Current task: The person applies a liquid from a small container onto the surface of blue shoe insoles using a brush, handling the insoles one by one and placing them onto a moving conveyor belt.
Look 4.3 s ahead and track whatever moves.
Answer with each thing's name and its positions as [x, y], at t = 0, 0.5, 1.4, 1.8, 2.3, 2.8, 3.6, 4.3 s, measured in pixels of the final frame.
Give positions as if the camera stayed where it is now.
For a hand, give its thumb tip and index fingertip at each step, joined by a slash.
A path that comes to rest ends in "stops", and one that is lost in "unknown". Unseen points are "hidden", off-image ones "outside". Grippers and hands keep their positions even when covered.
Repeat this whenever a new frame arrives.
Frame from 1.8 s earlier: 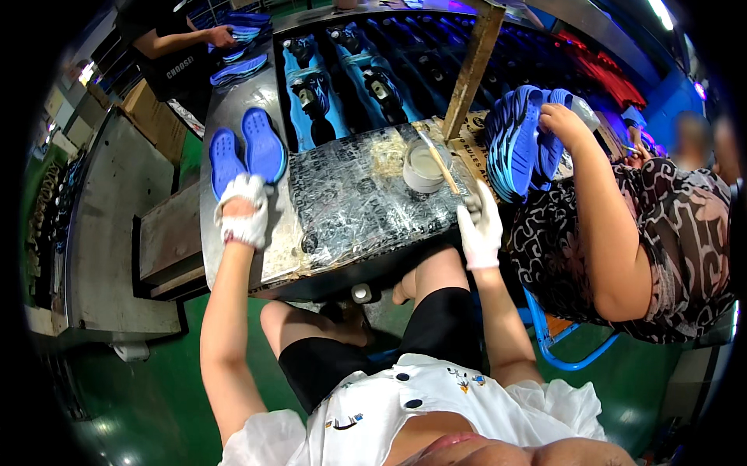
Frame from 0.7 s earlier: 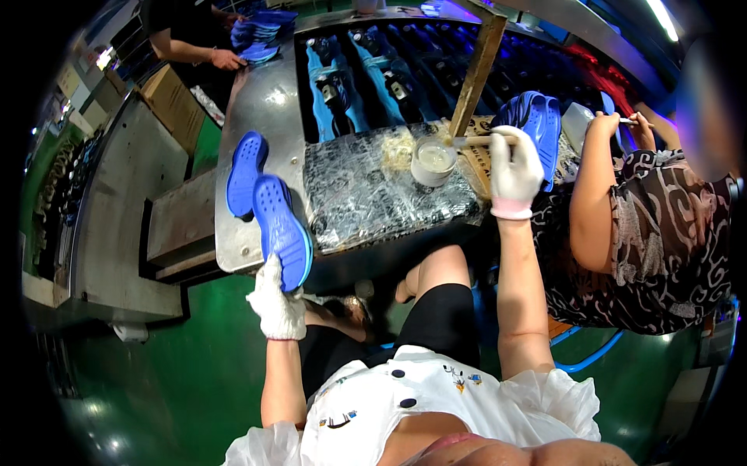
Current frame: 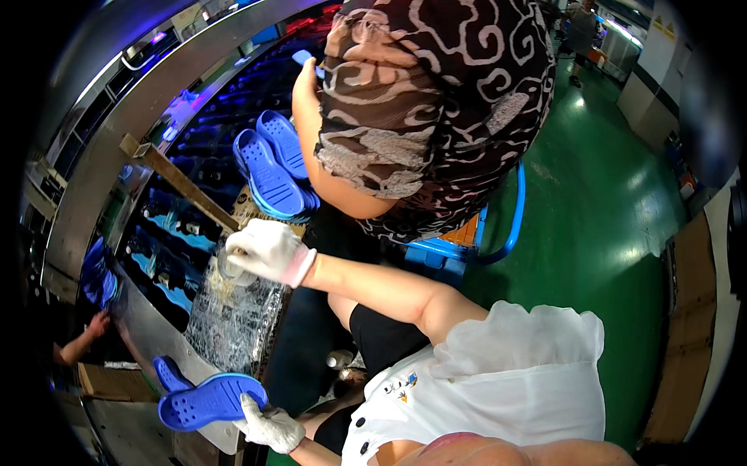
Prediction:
wooden-handled glue brush: [246, 261] [267, 278] [278, 357] [283, 356] [292, 321] [297, 314] [289, 299] [273, 290]
blue perforated shoe sole: [212, 402] [187, 402] [197, 394] [199, 392] [200, 370] [215, 329] [214, 343] [214, 343]
blue perforated shoe sole: [170, 374] [170, 374] [170, 374] [170, 374] [170, 374] [170, 374] [183, 393] [213, 411]
left hand: [241, 395]/[231, 396] [224, 401]/[213, 409] [241, 386]/[234, 400] [243, 382]/[233, 394] [233, 369]/[225, 373] [230, 332]/[215, 338] [217, 400]/[216, 404] [233, 422]/[232, 414]
right hand: [234, 258]/[237, 249] [278, 265]/[274, 260] [279, 350]/[272, 350] [280, 344]/[273, 346] [293, 300]/[286, 301] [306, 293]/[295, 293] [292, 275]/[287, 272] [269, 282]/[266, 280]

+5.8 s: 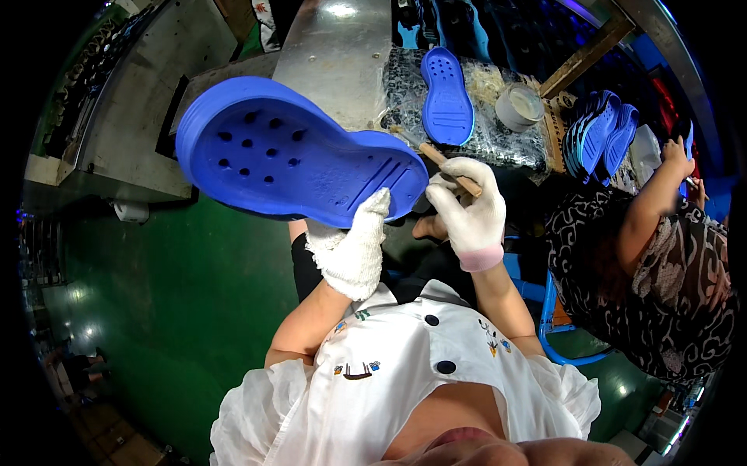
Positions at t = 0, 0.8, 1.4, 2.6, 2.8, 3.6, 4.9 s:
wooden-handled glue brush: [435, 156] [439, 150] [492, 152] [476, 207] [468, 207] [513, 184] [508, 178]
blue perforated shoe sole: [301, 157] [304, 158] [305, 133] [325, 133] [326, 130] [415, 101] [415, 101]
blue perforated shoe sole: hidden hidden [317, 13] [317, 13] [317, 13] [317, 13] [326, 66]
left hand: [374, 191]/[344, 171] [377, 188]/[364, 177] [369, 171]/[344, 153] [384, 171]/[343, 152] [384, 168]/[347, 151] [372, 74]/[362, 54] [300, 79]/[275, 91]
right hand: [427, 191]/[445, 165] [433, 193]/[448, 166] [496, 187]/[500, 169] [503, 221]/[499, 210] [501, 216]/[495, 206] [547, 214]/[542, 191] [549, 202]/[542, 183]

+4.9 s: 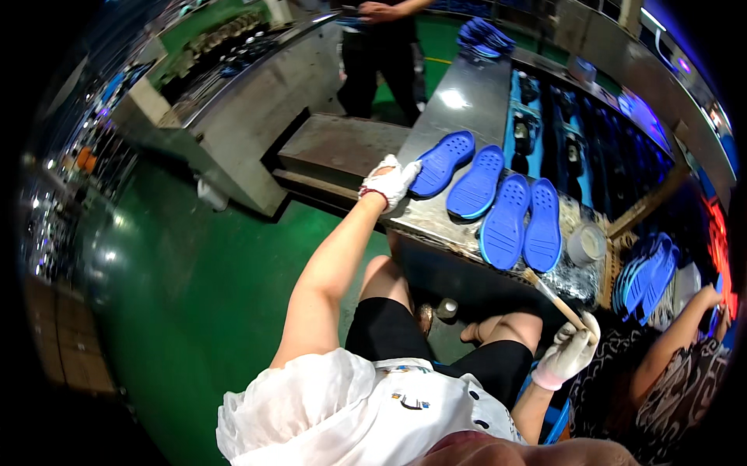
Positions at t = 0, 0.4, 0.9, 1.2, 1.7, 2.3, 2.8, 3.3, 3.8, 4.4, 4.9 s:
wooden-handled glue brush: [559, 303] [542, 303] [512, 311] [513, 317] [518, 322] [549, 320] [553, 326] [544, 324] [541, 320] [527, 320] [512, 322]
blue perforated shoe sole: [441, 164] [368, 153] [416, 216] [424, 217] [424, 216] [477, 187] [510, 207] stops
blue perforated shoe sole: [476, 182] [476, 182] [476, 182] [476, 182] [476, 182] [476, 182] [485, 166] [426, 170] [384, 168] [434, 204] [431, 202]
left hand: [416, 166]/[390, 167] [372, 185]/[365, 182] [457, 261]/[431, 237] [456, 266]/[434, 240] [460, 266]/[434, 242] [488, 229]/[466, 194] [479, 178]/[470, 166] [401, 172]/[386, 162] [411, 201]/[398, 191] [470, 260]/[440, 242] [471, 259]/[443, 241]
right hand: [586, 329]/[585, 312] [579, 327]/[577, 314] [524, 334]/[531, 324] [526, 337]/[532, 330] [533, 340]/[539, 335] [565, 344]/[568, 330] [565, 351]/[570, 336] [553, 339]/[561, 332] [557, 346]/[560, 331] [535, 344]/[546, 336] [523, 343]/[530, 335]

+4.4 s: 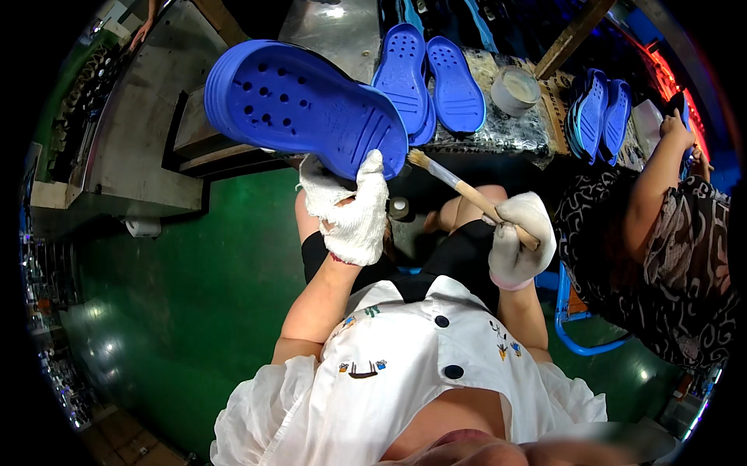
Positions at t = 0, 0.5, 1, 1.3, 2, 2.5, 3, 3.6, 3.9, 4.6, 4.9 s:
wooden-handled glue brush: [472, 196] [454, 203] [470, 196] [484, 194] [541, 197] [550, 117] [527, 86] [533, 98] [530, 90] [518, 88] [522, 85]
blue perforated shoe sole: [308, 111] [301, 111] [307, 111] [316, 111] [452, 52] [451, 75] stops
left hand: [374, 151]/[334, 147] [375, 150]/[335, 145] [376, 151]/[343, 151] [380, 152]/[346, 151] [459, 88]/[439, 86] [381, 116]/[375, 107] [364, 166]/[361, 158] [372, 143]/[364, 136] [372, 133]/[368, 128] [381, 131]/[365, 126] [381, 132]/[365, 125]
right hand: [494, 220]/[503, 208] [478, 224]/[482, 213] [494, 219]/[500, 209] [503, 212]/[508, 205] [559, 225]/[564, 206] [544, 148]/[556, 137] [522, 114]/[534, 100] [525, 113]/[542, 100] [535, 114]/[544, 100] [523, 105]/[534, 101] [524, 100]/[541, 96]

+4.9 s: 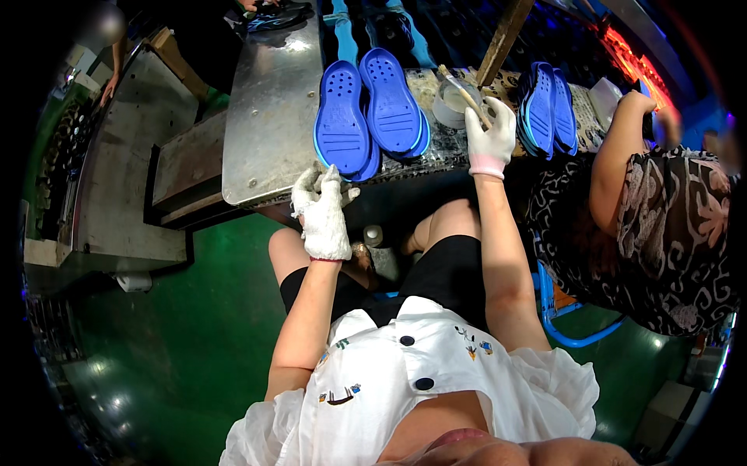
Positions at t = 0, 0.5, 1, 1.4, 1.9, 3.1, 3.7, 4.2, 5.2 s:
blue perforated shoe sole: [369, 169] [369, 169] [369, 169] [369, 169] [369, 169] [355, 226] [553, 208] hidden hidden
blue perforated shoe sole: [342, 116] [342, 116] [342, 116] [342, 116] [338, 118] [317, 179] [534, 132] [554, 104] [555, 99]
blue perforated shoe sole: [392, 101] [392, 101] [392, 101] [392, 101] [392, 101] [380, 161] [572, 123] [567, 103] [581, 105]
left hand: [333, 170]/[319, 165] [330, 170]/[321, 165] [333, 171]/[319, 166] [330, 163]/[316, 161] [332, 154]/[316, 156] [326, 225]/[325, 215] [508, 194]/[490, 166] [541, 136]/[509, 121] [384, 269]/[380, 261]
right hand: [470, 110]/[487, 102] [468, 114]/[485, 99] [466, 118]/[469, 111] [468, 120]/[471, 113] [469, 116]/[476, 96] [400, 206]/[399, 193] [568, 166]/[564, 154] [562, 130]/[565, 133] [395, 242]/[392, 247]

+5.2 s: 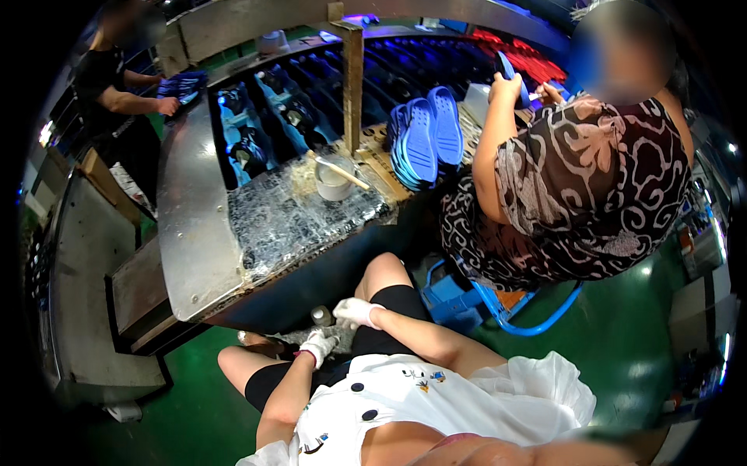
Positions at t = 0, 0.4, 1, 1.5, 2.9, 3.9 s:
wooden-handled glue brush: [338, 171] [338, 171] [338, 171] [338, 171] [350, 157] [349, 155]
blue perforated shoe sole: hidden hidden [186, 132] [186, 132] [213, 215] [220, 241]
left hand: [337, 339]/[331, 334] [341, 332]/[333, 325] [346, 318]/[344, 318] [300, 280]/[298, 269] [222, 252]/[217, 247] [217, 270]/[217, 258]
right hand: [332, 313]/[333, 318] [332, 308]/[332, 313] [338, 300]/[336, 304] [345, 291]/[341, 297] [361, 140]/[364, 139] [357, 149]/[360, 145]

